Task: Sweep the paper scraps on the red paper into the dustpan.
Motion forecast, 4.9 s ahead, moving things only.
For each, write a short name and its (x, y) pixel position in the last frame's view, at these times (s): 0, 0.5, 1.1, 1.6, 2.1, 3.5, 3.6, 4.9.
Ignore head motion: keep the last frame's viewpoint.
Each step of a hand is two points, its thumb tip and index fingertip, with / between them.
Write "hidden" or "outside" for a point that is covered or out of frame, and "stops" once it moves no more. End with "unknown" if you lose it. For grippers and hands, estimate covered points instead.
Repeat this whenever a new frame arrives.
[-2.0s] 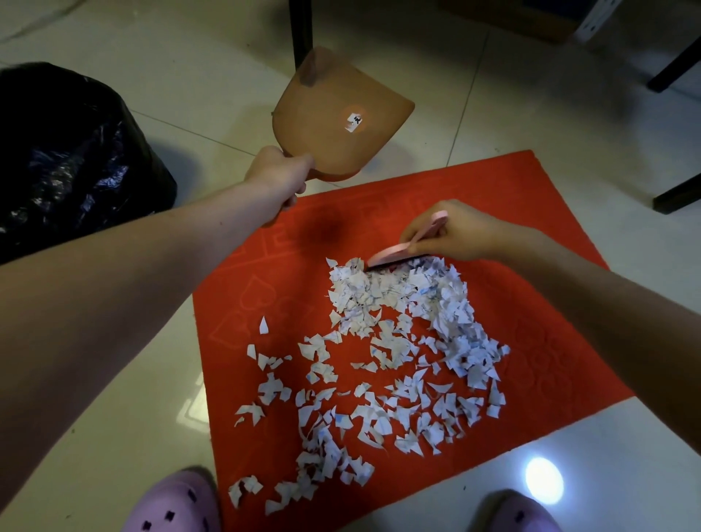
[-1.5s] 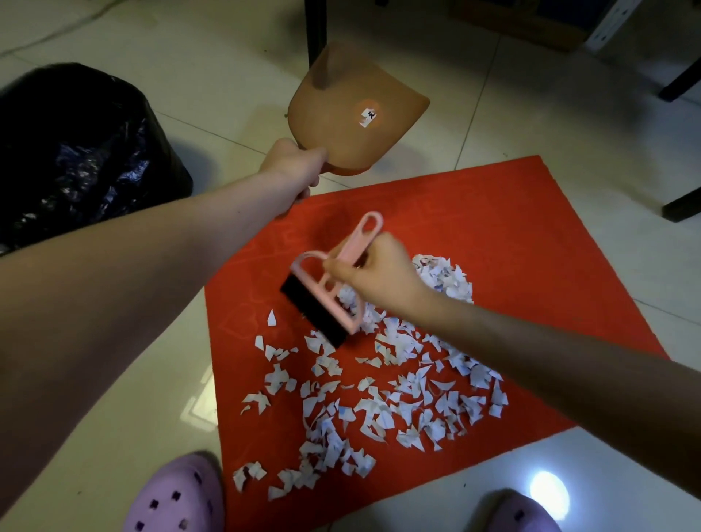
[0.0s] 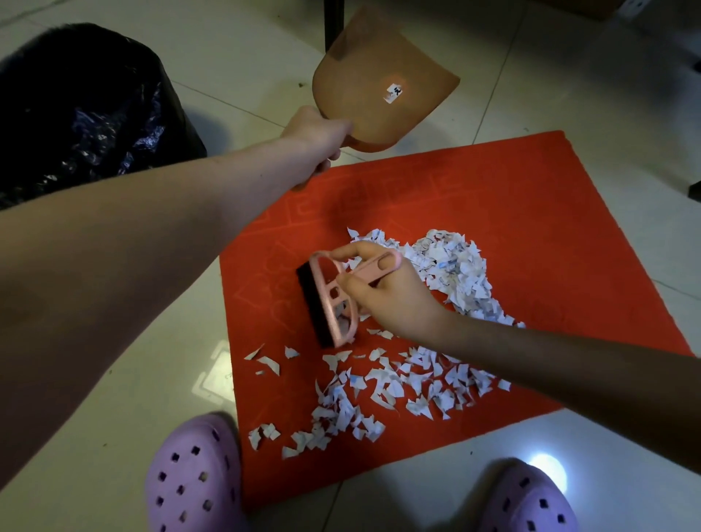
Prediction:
translucent orange dustpan: (380, 84) (387, 87) (393, 100) (399, 124) (420, 186) (427, 179) (426, 182) (446, 169)
pink hand brush: (334, 294) (292, 348) (327, 324) (338, 305) (338, 313) (345, 320) (350, 328) (395, 299)
white paper scraps: (411, 335) (409, 315) (416, 311) (425, 313) (420, 310) (425, 314) (427, 313) (442, 310)
left hand: (346, 130)/(340, 137) (352, 130)/(346, 139) (359, 138)/(352, 148) (360, 161)/(350, 169) (359, 205)/(348, 206) (374, 204)/(363, 204) (374, 206)/(363, 206) (391, 195)/(381, 197)
right hand: (344, 276)/(330, 261) (294, 325)/(281, 318) (328, 313)/(309, 294) (342, 287)/(325, 272) (330, 303)/(312, 287) (342, 310)/(326, 295) (354, 318)/(336, 302) (394, 290)/(376, 273)

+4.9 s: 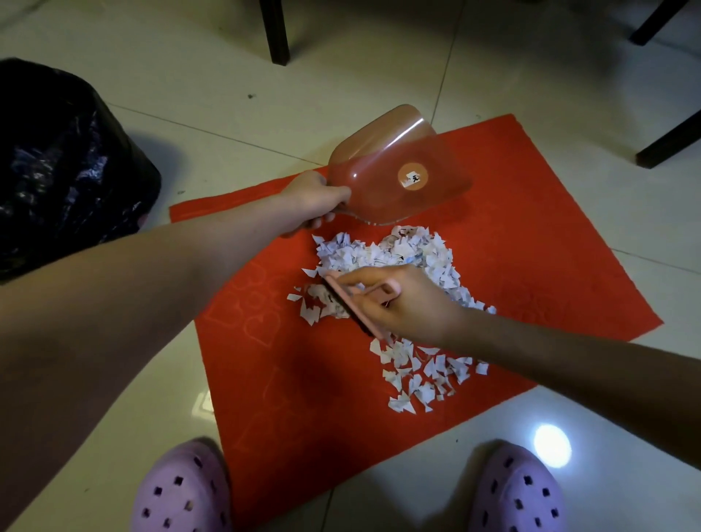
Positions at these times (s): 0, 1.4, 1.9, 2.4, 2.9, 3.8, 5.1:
translucent orange dustpan: (395, 167) (373, 128) (388, 130) (397, 138) (397, 145) (405, 150) (432, 146)
pink hand brush: (358, 303) (364, 247) (346, 279) (378, 281) (401, 295) (382, 328) (431, 305)
white paper scraps: (405, 307) (409, 310) (418, 309) (427, 305) (422, 289) (421, 280) (423, 269)
left hand: (346, 199)/(336, 202) (336, 171)/(328, 180) (349, 173)/(341, 182) (356, 179)/(348, 189) (356, 185)/(349, 193) (365, 189)/(356, 195) (386, 185)/(380, 193)
right hand: (356, 294)/(337, 279) (370, 231)/(363, 219) (353, 259)/(342, 248) (391, 267)/(375, 251) (401, 283)/(389, 270) (391, 319)/(374, 302) (449, 308)/(428, 285)

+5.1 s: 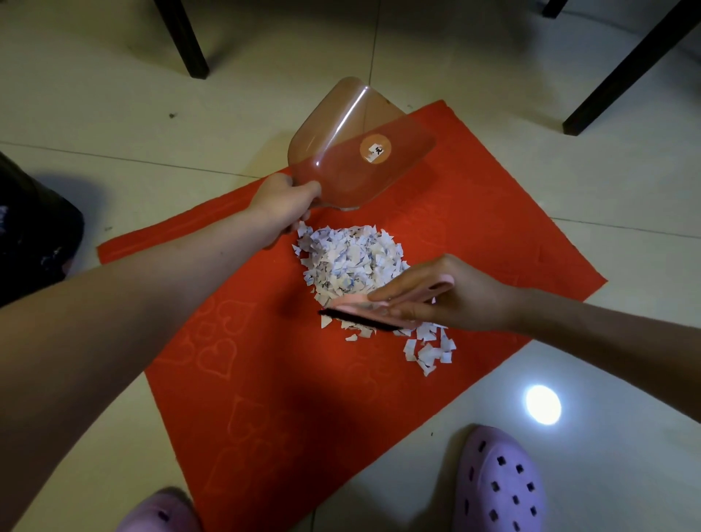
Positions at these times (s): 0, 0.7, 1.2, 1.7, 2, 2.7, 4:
translucent orange dustpan: (356, 146) (356, 150) (351, 152) (356, 149) (366, 150) stops
pink hand brush: (375, 309) (378, 303) (370, 275) (378, 293) (410, 325) (406, 244) (451, 231)
right hand: (391, 309)/(370, 288) (389, 300)/(368, 285) (380, 275)/(362, 261) (379, 291)/(361, 281) (416, 316)/(397, 311) (422, 236)/(413, 215) (463, 213)/(457, 201)

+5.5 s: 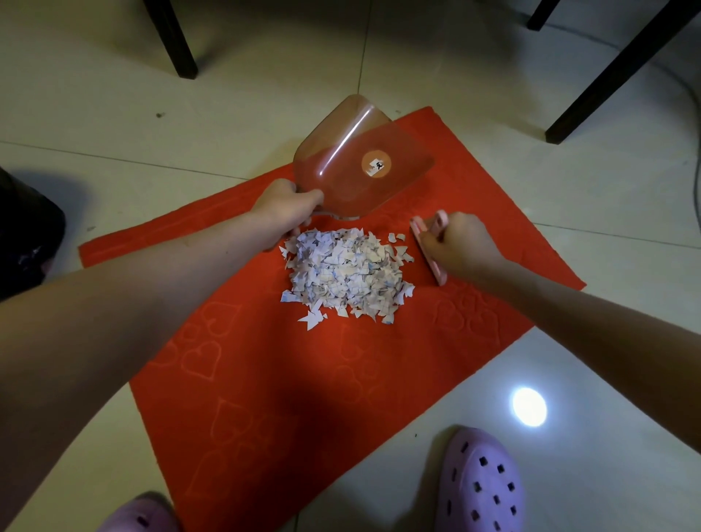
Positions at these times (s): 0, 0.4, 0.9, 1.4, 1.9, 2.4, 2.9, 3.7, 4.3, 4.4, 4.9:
translucent orange dustpan: (358, 158) (351, 154) (341, 149) (329, 137) (301, 112) (228, 130) (237, 136) (278, 162) (267, 210) (263, 213) (274, 235)
pink hand brush: (429, 243) (426, 221) (415, 219) (398, 203) (356, 174) (284, 219) (301, 195) (375, 181) (413, 221) (415, 235) (435, 282)
left hand: (320, 200)/(314, 207) (314, 195)/(309, 205) (309, 191)/(303, 201) (300, 184)/(296, 196) (274, 166)/(274, 180) (207, 191)/(213, 203) (217, 194)/(217, 208) (248, 216)/(248, 229) (227, 261)/(222, 276) (221, 266)/(219, 280) (225, 281)/(220, 301)
right hand: (424, 227)/(435, 253) (426, 203)/(431, 212) (415, 203)/(417, 206) (398, 195)/(392, 190) (362, 173)/(354, 164) (293, 217)/(280, 216) (303, 196)/(298, 194) (379, 186)/(372, 176) (412, 209)/(420, 224) (415, 232)/(417, 240) (431, 262)/(433, 271)

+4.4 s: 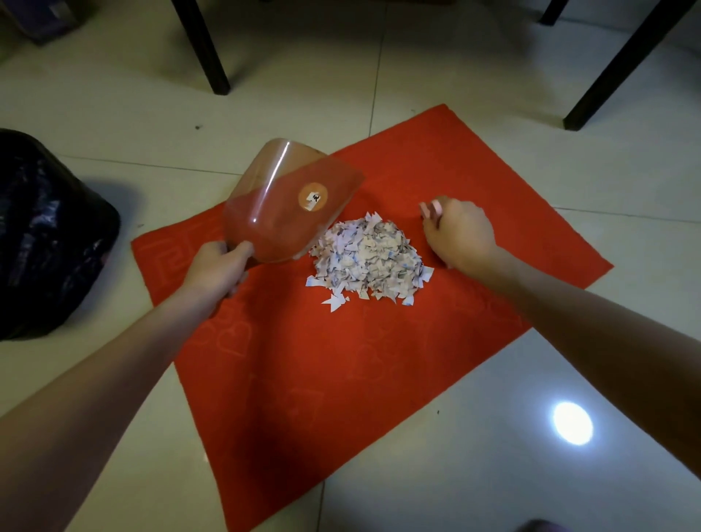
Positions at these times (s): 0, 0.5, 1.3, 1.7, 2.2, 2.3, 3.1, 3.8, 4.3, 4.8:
translucent orange dustpan: (288, 200) (297, 217) (274, 276) (243, 307) (251, 314) (251, 313) (262, 303) (254, 303) (258, 309) (263, 310)
pink hand brush: (429, 216) (451, 260) (399, 202) (323, 191) (305, 219) (303, 232) (303, 260) (298, 245) (337, 264) (347, 259)
white paper scraps: (367, 260) (367, 260) (367, 260) (367, 260) (365, 266) (365, 268) (338, 282) (327, 286) (326, 294) (320, 295)
left hand: (252, 248)/(249, 260) (255, 260)/(251, 277) (211, 306)/(204, 322) (178, 337)/(169, 357) (195, 342)/(186, 359) (194, 343)/(186, 358) (206, 332)/(198, 346) (199, 331)/(192, 346) (200, 333)/(192, 349) (208, 333)/(199, 350)
right hand: (430, 213)/(433, 222) (446, 240)/(448, 249) (401, 192)/(395, 192) (326, 192)/(322, 183) (303, 222)/(317, 216) (304, 237)/(313, 226) (295, 248)/(314, 259) (306, 246)/(300, 237) (327, 249)/(341, 256) (339, 236)/(350, 245)

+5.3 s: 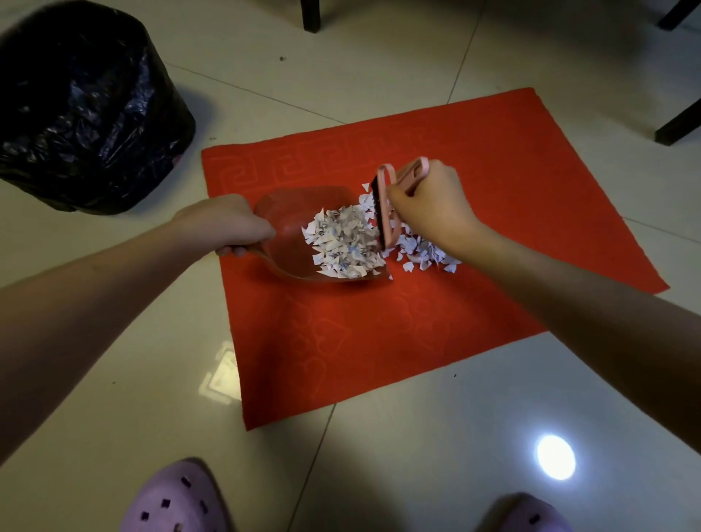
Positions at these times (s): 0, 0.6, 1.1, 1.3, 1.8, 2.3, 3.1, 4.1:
translucent orange dustpan: (318, 234) (315, 226) (322, 233) (323, 232) (332, 238) (339, 238) (334, 236) (343, 235)
pink hand brush: (388, 203) (378, 185) (343, 196) (389, 189) (428, 160) (431, 168) (393, 187) (401, 190)
white paper scraps: (364, 238) (368, 232) (351, 242) (352, 242) (374, 238) (382, 239) stops
left hand: (265, 240)/(254, 251) (261, 239)/(253, 248) (271, 249)/(264, 262) (268, 252)/(260, 262) (276, 247)/(265, 257) (283, 252)/(277, 258) (277, 249)/(269, 255) (288, 244)/(278, 251)
right hand: (395, 179)/(401, 202) (374, 172)/(382, 179) (347, 190)/(342, 187) (388, 178)/(394, 182) (434, 151)/(429, 148) (427, 163)/(436, 166) (399, 191)/(395, 185) (404, 185)/(403, 186)

